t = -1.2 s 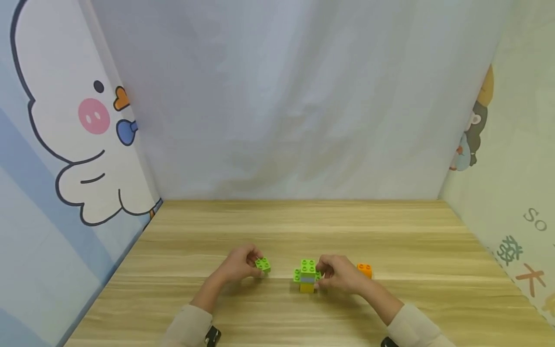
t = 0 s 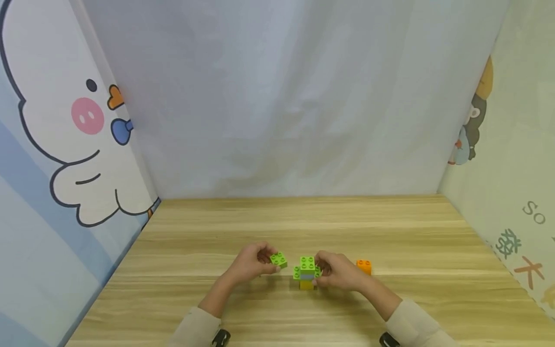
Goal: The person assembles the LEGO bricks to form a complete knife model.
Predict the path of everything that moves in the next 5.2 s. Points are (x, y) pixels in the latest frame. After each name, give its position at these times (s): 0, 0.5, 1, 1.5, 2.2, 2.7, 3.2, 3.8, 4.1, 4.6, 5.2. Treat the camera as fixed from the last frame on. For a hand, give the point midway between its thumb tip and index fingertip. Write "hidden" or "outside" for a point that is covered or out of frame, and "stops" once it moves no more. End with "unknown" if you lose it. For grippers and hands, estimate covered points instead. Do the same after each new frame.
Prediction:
lime green square brick: (278, 259) (286, 255) (292, 251) (300, 252) (304, 255) stops
left hand: (275, 256) (281, 252) (287, 247) (294, 249) (300, 251) (304, 252) (304, 254) (304, 254) (304, 254) (302, 253) (295, 261)

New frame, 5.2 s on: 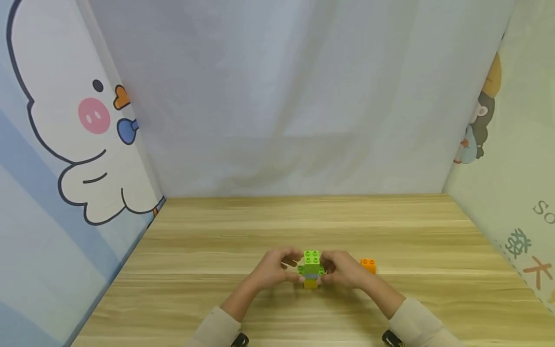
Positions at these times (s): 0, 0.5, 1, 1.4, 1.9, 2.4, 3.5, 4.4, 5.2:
right hand: (313, 269) (313, 269) (316, 267) (327, 271) (343, 266) (359, 256) (364, 262) (353, 262) (354, 255)

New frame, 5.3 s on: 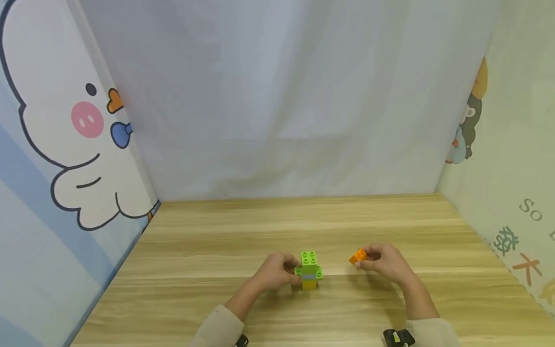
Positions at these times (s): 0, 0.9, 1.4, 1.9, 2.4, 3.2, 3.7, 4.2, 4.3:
orange sloped brick: (358, 256) (345, 251) (334, 246) (327, 245) (319, 243) (308, 250) stops
right hand: (349, 254) (337, 247) (328, 243) (321, 241) (315, 240) (304, 248) stops

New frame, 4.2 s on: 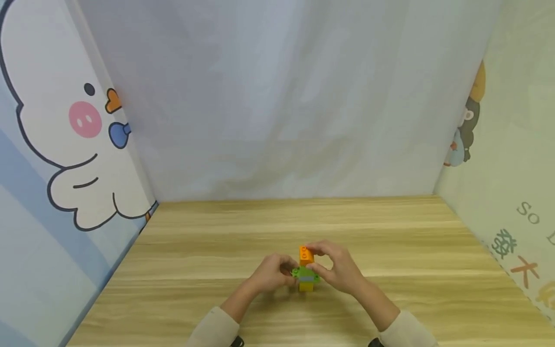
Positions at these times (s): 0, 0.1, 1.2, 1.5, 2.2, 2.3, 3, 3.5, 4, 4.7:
lime green square brick: (306, 267) (306, 267) (306, 267) (304, 263) (303, 252) (303, 250) (304, 241) stops
orange sloped brick: (306, 255) (306, 255) (305, 254) (304, 251) (304, 238) (304, 237) (305, 230) (304, 230) (302, 232) (304, 236)
yellow, blue and green brick stack: (306, 279) (306, 279) (306, 279) (305, 277) (304, 269) (304, 267) (304, 261) stops
left hand: (294, 270) (293, 270) (293, 269) (293, 268) (292, 250) (292, 248) (295, 249) stops
right hand: (301, 251) (301, 252) (301, 252) (301, 248) (300, 234) (300, 234) (300, 235) (300, 234) (298, 237) (300, 239)

